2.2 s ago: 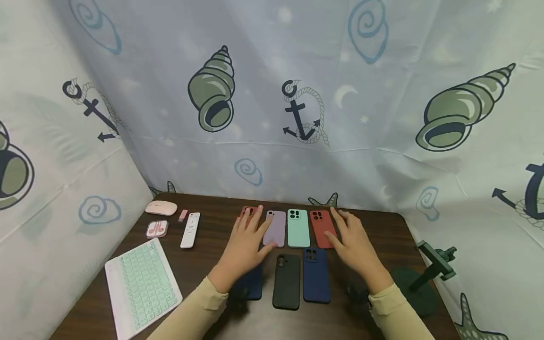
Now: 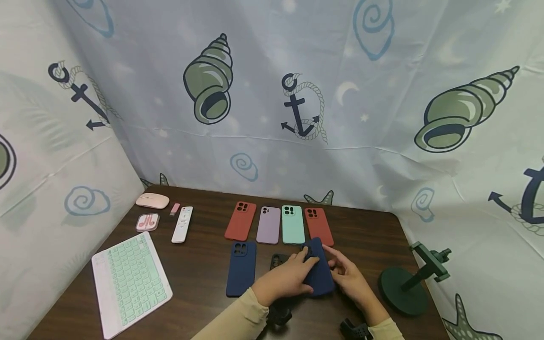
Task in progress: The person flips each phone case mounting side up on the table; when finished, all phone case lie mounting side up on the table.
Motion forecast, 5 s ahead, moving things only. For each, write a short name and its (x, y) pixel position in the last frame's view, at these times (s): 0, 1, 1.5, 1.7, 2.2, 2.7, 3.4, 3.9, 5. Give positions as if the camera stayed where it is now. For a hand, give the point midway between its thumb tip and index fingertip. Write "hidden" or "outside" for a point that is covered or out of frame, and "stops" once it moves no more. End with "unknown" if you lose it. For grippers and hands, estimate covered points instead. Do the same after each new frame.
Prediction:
left hand: (310, 272) (310, 259) (297, 259) (296, 260) (299, 270) (297, 261) (274, 260) (276, 261) (279, 255)
right hand: (318, 258) (309, 266) (312, 263) (315, 261) (321, 262) (306, 258) (288, 258) (288, 256) (289, 252)

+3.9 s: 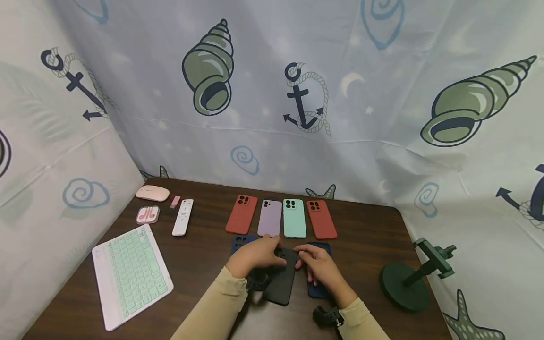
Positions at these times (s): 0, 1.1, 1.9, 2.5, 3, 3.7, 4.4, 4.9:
black phone case: (280, 277) (280, 271) (285, 269) (282, 264) (283, 261) (288, 264) stops
left hand: (277, 256) (281, 250) (286, 245) (276, 240) (270, 241) (276, 242) (226, 232) (227, 239)
right hand: (290, 251) (290, 247) (286, 249) (281, 260) (287, 256) (289, 254) (257, 249) (253, 249)

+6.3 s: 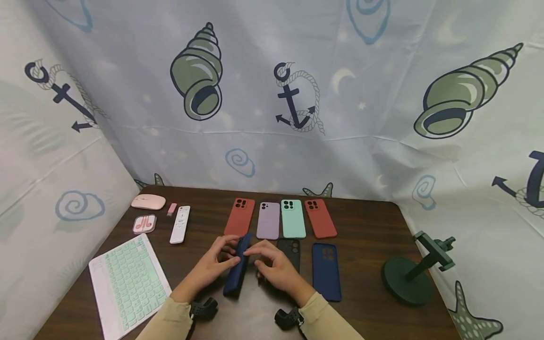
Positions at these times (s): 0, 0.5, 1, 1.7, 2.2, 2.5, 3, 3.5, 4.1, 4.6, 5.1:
navy blue phone case: (237, 265) (235, 266) (233, 266) (236, 270) (239, 274) stops
left hand: (232, 246) (232, 244) (230, 244) (227, 246) (228, 252) (229, 250) (221, 228) (227, 212) (234, 219) stops
right hand: (243, 257) (240, 262) (242, 261) (241, 264) (246, 260) (248, 256) (243, 233) (246, 219) (246, 222) stops

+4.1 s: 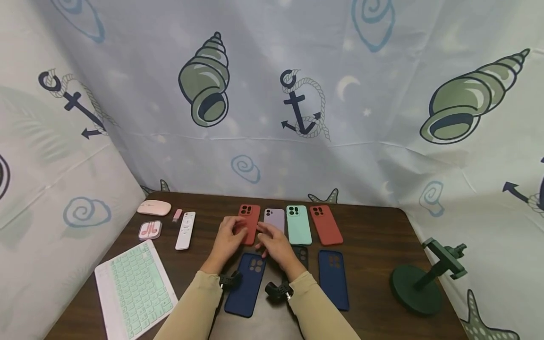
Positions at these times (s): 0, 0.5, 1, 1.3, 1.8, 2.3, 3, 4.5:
red phone case: (247, 225) (248, 221) (247, 220) (244, 214) (244, 220) stops
left hand: (240, 224) (245, 225) (242, 223) (235, 218) (232, 218) (228, 221) (229, 222) (264, 231)
right hand: (251, 228) (250, 228) (249, 230) (245, 235) (244, 237) (244, 237) (245, 234) (277, 225)

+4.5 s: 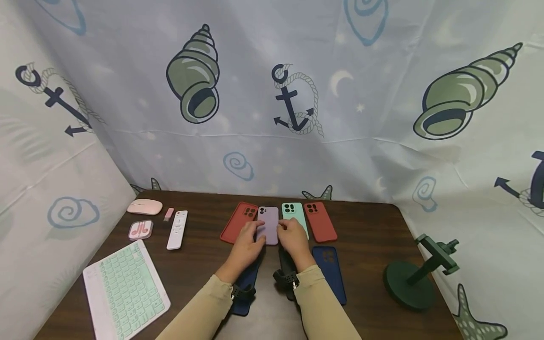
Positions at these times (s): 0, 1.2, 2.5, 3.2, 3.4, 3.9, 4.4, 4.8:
right hand: (271, 223) (269, 219) (260, 229) (262, 228) (261, 228) (267, 226) stops

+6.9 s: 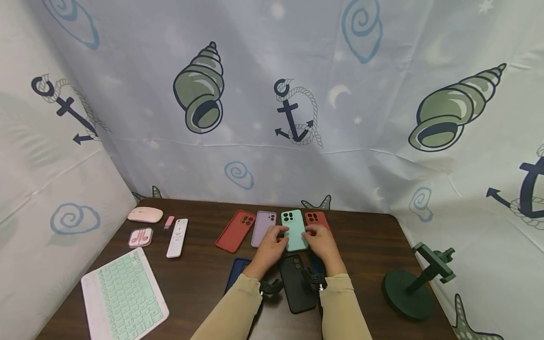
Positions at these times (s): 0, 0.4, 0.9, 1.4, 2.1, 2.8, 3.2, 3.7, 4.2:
mint green phone case: (294, 230) (295, 230) (294, 228) (292, 226) (287, 222) (289, 225) stops
left hand: (281, 233) (283, 233) (285, 233) (287, 232) (283, 227) (276, 229) (273, 233) (282, 229) (307, 227)
right hand: (297, 231) (298, 229) (295, 227) (290, 225) (285, 235) (289, 234) (290, 233) (298, 224) (324, 228)

